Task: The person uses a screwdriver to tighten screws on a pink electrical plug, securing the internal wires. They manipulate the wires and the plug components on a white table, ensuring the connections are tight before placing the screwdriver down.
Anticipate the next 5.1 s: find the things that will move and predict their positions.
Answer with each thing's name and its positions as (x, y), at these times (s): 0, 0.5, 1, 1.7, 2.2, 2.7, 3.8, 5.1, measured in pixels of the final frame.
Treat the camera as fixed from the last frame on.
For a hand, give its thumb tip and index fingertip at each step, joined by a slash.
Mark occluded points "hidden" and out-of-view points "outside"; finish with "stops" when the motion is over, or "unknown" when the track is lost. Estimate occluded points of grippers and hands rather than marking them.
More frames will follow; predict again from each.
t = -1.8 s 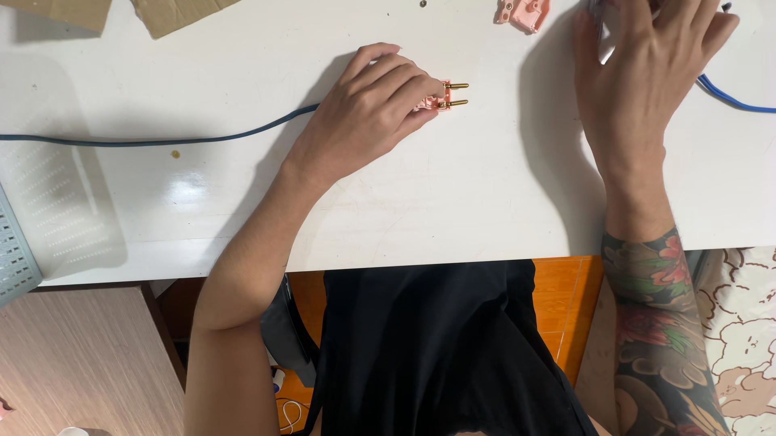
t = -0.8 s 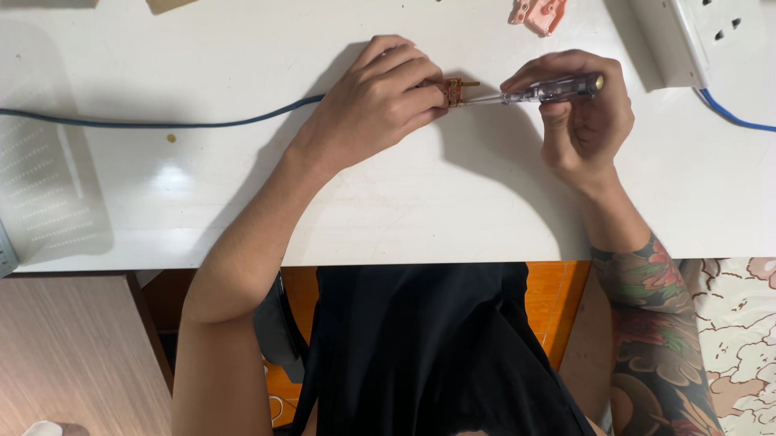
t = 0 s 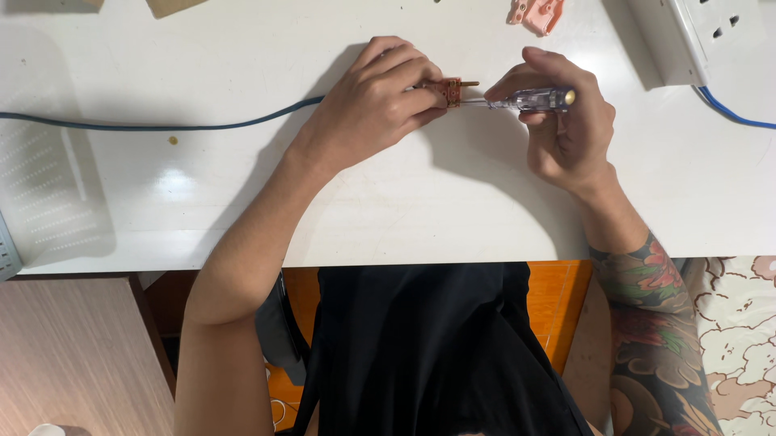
pink two-pin plug with blue cord: (449, 92) (450, 90) (451, 90) (450, 91) (452, 88) (453, 82) (449, 82) (455, 77)
clear-handled screwdriver: (527, 101) (490, 112) (493, 107) (500, 107) (508, 98) hidden outside outside
left hand: (446, 100)/(439, 98) (451, 100)/(442, 103) (454, 105)/(436, 102) (451, 102)/(438, 104) (456, 103)/(442, 104) (452, 110)/(450, 70) (435, 80)/(425, 84) (432, 75)/(428, 85)
right hand: (540, 103)/(533, 55) (493, 100)/(470, 93) (469, 130)/(480, 111) (485, 97)/(484, 103) (477, 94)/(474, 106) unknown

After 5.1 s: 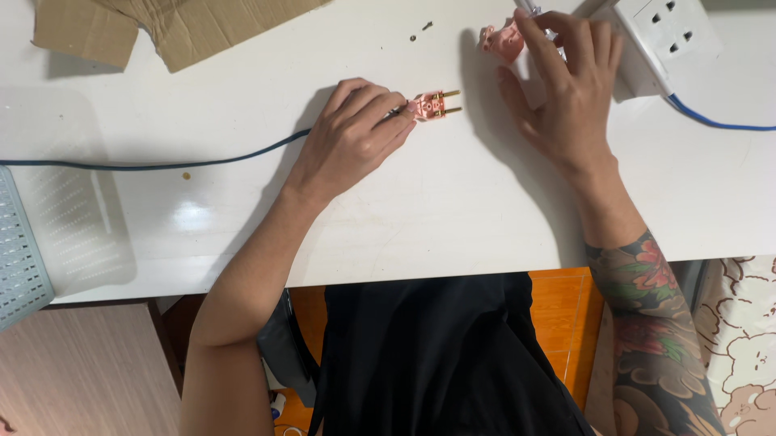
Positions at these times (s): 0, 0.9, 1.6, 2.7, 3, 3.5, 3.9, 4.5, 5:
pink plug cover: (509, 41) (515, 59) (431, 102) (482, 74) (522, 40) stops
small pink clamp piece: (486, 38) (486, 38) (486, 38) (486, 38) (486, 38) (472, 55) (439, 113) stops
left hand: (409, 105)/(405, 114) (410, 108)/(409, 112) (413, 121)/(410, 111) (422, 125)/(417, 87) (431, 134)/(423, 94) (429, 120)/(424, 98) (426, 115)/(421, 100) (427, 115)/(424, 99) (435, 131)/(427, 97)
right hand: (506, 60)/(515, 14) (535, 50)/(530, 32) (435, 118)/(428, 96) (486, 81)/(478, 70) (518, 38)/(524, 11) (471, 61)/(481, 44) (436, 123)/(441, 97) (437, 124)/(446, 100) (533, 28)/(566, 0)

